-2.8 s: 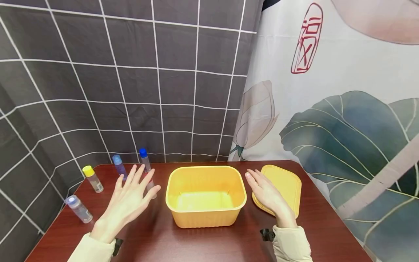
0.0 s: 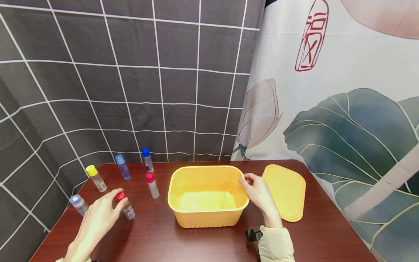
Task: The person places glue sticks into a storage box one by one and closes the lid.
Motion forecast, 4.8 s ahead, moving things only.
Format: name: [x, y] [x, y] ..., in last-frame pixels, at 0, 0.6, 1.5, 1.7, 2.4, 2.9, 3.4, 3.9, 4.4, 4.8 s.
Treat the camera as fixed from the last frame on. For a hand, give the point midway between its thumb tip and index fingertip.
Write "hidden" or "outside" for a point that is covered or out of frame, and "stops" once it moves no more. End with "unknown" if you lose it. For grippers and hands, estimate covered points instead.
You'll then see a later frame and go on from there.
red-capped glue stick: [126, 206] [127, 205] [138, 188] [145, 181] [174, 164] [200, 172] [213, 176] [225, 188] [227, 191] [227, 191]
left hand: [125, 198] [126, 198] [138, 179] [146, 172] [179, 161] [206, 165] [220, 173] [229, 184] [235, 186] [236, 185]

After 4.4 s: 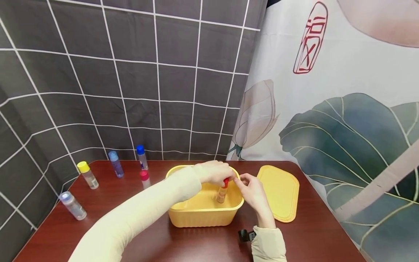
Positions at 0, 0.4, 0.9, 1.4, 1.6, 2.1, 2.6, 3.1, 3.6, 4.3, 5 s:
pink-capped glue stick: [145, 180] [145, 180] [145, 180] [145, 180] [145, 180] [145, 180] [145, 180] [145, 180] [151, 188] stops
left hand: [231, 186] [232, 185] [232, 185] [227, 177] [218, 177] [192, 175] [162, 169] [149, 167] [149, 172] stops

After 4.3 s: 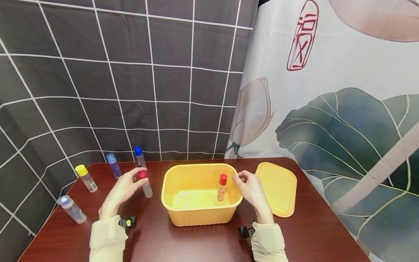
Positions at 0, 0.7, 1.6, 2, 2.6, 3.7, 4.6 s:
pink-capped glue stick: [146, 185] [146, 182] [147, 171] [151, 167] [164, 169] [201, 177] [212, 185]
left hand: [148, 176] [147, 173] [148, 163] [150, 161] [164, 164] [207, 175] [217, 181]

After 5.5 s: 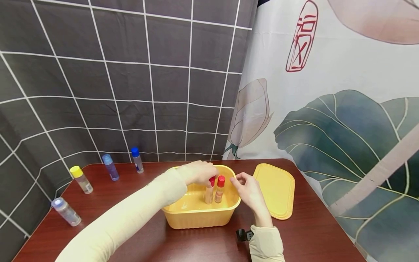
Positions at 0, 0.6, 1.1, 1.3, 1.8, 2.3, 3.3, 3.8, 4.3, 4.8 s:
left hand: [215, 186] [215, 185] [213, 178] [209, 174] [186, 171] [133, 170] [60, 189] [62, 202] unknown

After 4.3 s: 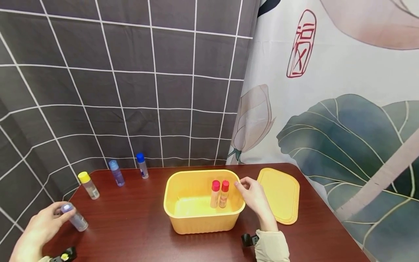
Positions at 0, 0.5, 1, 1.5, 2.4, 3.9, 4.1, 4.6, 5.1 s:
lavender-capped glue stick: [76, 217] [76, 216] [89, 203] [110, 192] [146, 172] [204, 186] [205, 188] [206, 193] [206, 193]

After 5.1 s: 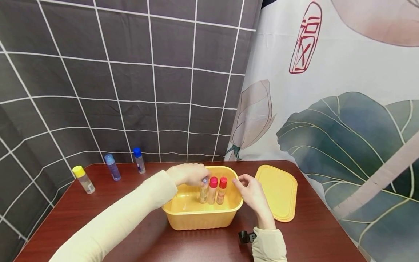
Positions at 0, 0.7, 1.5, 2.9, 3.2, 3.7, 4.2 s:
left hand: [208, 185] [210, 185] [199, 170] [109, 175] [93, 172] [81, 170] [77, 170]

